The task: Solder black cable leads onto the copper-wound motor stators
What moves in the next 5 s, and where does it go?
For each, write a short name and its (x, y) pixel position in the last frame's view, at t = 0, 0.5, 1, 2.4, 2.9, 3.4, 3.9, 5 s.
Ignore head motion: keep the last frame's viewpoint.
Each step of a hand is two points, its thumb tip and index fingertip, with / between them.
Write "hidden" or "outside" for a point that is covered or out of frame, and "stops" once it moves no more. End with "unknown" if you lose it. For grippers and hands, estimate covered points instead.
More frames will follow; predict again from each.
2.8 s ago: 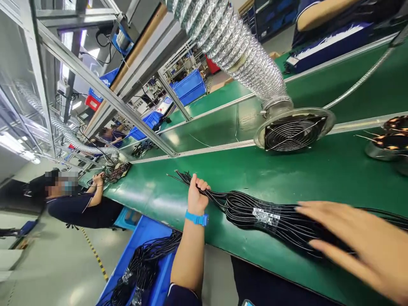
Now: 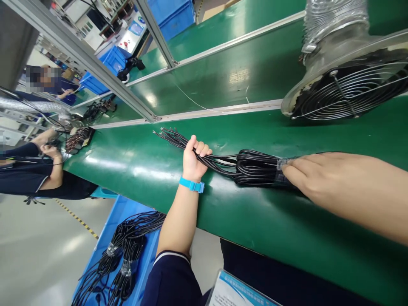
bundle of black cables: (261, 169) (254, 169) (264, 165) (262, 209) (242, 197) (214, 180) (236, 186) (221, 179)
clear plastic wrap: hidden hidden hidden hidden hidden hidden outside (339, 164)
left hand: (193, 136)/(194, 149) (196, 140)/(192, 151) (194, 138)/(193, 150) (188, 136)/(184, 148) unknown

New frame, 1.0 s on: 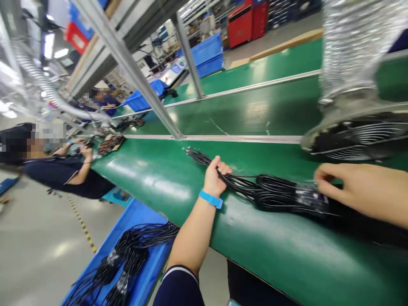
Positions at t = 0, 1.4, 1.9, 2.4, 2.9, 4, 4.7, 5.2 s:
bundle of black cables: (284, 194) (280, 242) (261, 221) (238, 196) (256, 207) (241, 199) stops
clear plastic wrap: hidden hidden hidden hidden outside (364, 203) (380, 216) outside

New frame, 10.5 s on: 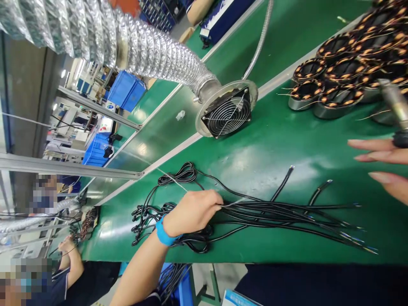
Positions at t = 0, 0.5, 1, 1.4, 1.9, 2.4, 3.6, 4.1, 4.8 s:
soldering iron: hidden hidden (407, 113) (320, 132) (293, 160) (297, 158) (301, 152) (352, 124) (354, 123)
copper-wound stator: (334, 100) (334, 100) (334, 100) (327, 112) (275, 157) (276, 160) (282, 153) (282, 149) (282, 149)
left hand: (219, 203)/(219, 207) (240, 198)/(242, 194) (267, 200)/(257, 194) (253, 159)/(257, 172) (253, 162)/(253, 166) (262, 157)/(260, 159) (269, 162)/(271, 171) (278, 175)/(269, 176) (281, 169)/(277, 176)

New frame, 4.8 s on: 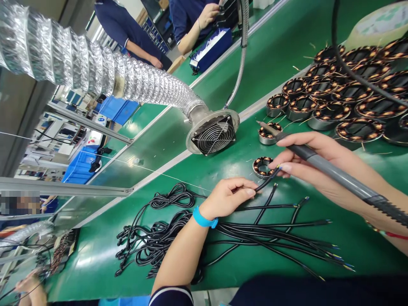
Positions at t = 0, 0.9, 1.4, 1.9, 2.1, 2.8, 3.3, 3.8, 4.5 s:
soldering iron: (309, 155) (285, 175) (289, 164) (289, 180) (288, 182) (280, 178) (274, 176) (260, 179) (269, 174)
left hand: (261, 190)/(260, 195) (252, 182)/(244, 184) (242, 173)/(238, 177) (241, 170)/(239, 175) (243, 170)/(239, 175) (241, 169)/(239, 173) (241, 168)/(238, 173) (237, 172)/(234, 173) (241, 177)/(241, 180)
right hand: (277, 162)/(276, 148) (260, 177)/(257, 160) (272, 166)/(266, 149) (281, 186)/(270, 181) (281, 188)/(270, 181) unknown

